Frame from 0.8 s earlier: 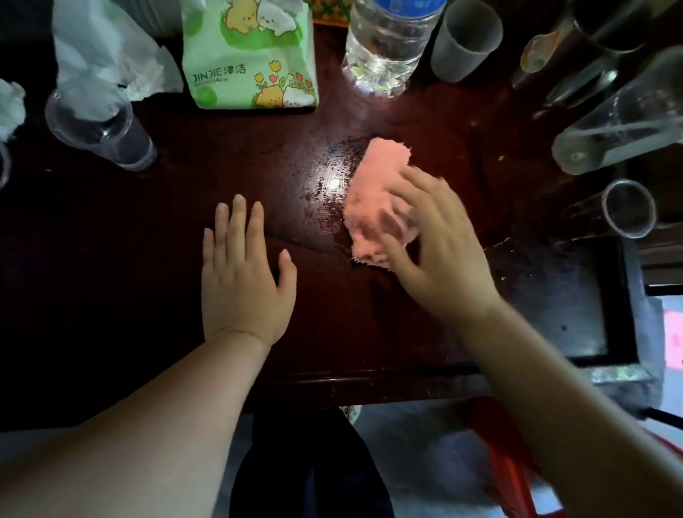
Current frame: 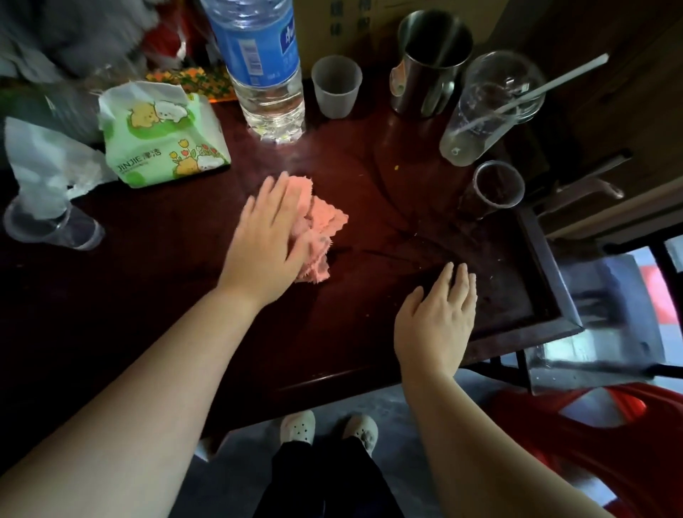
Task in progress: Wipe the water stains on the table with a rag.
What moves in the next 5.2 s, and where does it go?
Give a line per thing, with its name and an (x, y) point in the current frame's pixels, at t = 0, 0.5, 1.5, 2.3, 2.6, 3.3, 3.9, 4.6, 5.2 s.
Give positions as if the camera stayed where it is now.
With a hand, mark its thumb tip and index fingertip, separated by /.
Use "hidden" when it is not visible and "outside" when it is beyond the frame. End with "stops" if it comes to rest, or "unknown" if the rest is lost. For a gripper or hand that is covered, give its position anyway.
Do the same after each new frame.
pink rag: (307, 228) (323, 228) (409, 200) (379, 241) (379, 241) (372, 246) (338, 265) (301, 239) (344, 169)
left hand: (304, 229)/(294, 181) (319, 202)/(297, 173) (404, 182)/(423, 165) (254, 256)/(223, 223) (237, 276)/(210, 243) stops
right hand: (424, 288)/(455, 264) (423, 291)/(455, 267) (424, 291)/(453, 267) (422, 290)/(450, 261) (394, 285)/(406, 245) (365, 245)/(380, 224) (339, 250)/(342, 219) (283, 269)/(269, 242) (329, 166)/(344, 138)

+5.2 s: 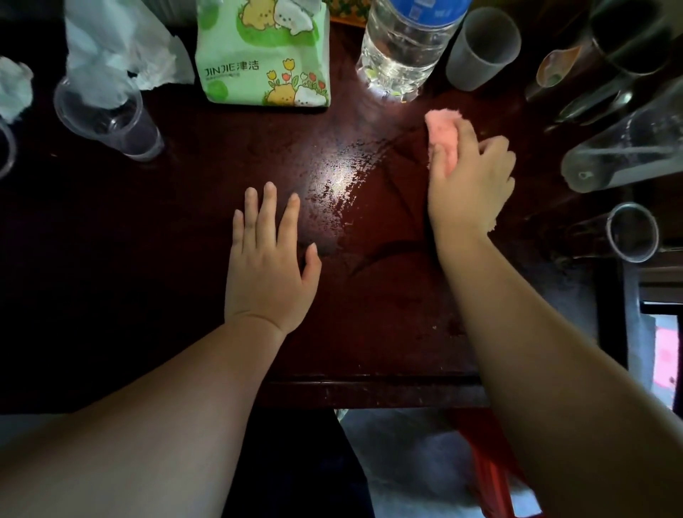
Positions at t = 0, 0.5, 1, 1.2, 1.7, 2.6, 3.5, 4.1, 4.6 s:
pink rag: (454, 155) (420, 202) (424, 203) (446, 271) (439, 182) (396, 216) (528, 261) (289, 221) (282, 221)
left hand: (309, 241)/(287, 194) (309, 240)/(288, 195) (309, 241)/(290, 194) (308, 241)/(289, 193) (306, 241)/(289, 193) (430, 243)/(402, 187) (527, 272)/(539, 249) (285, 237)/(281, 186) (251, 277)/(258, 229)
right hand: (441, 146)/(467, 118) (421, 234)/(419, 202) (410, 227)/(416, 192) (451, 304)/(446, 269) (422, 182)/(442, 155) (507, 326)/(525, 312) (500, 331)/(516, 314) (504, 333)/(519, 314) (395, 328)/(399, 285)

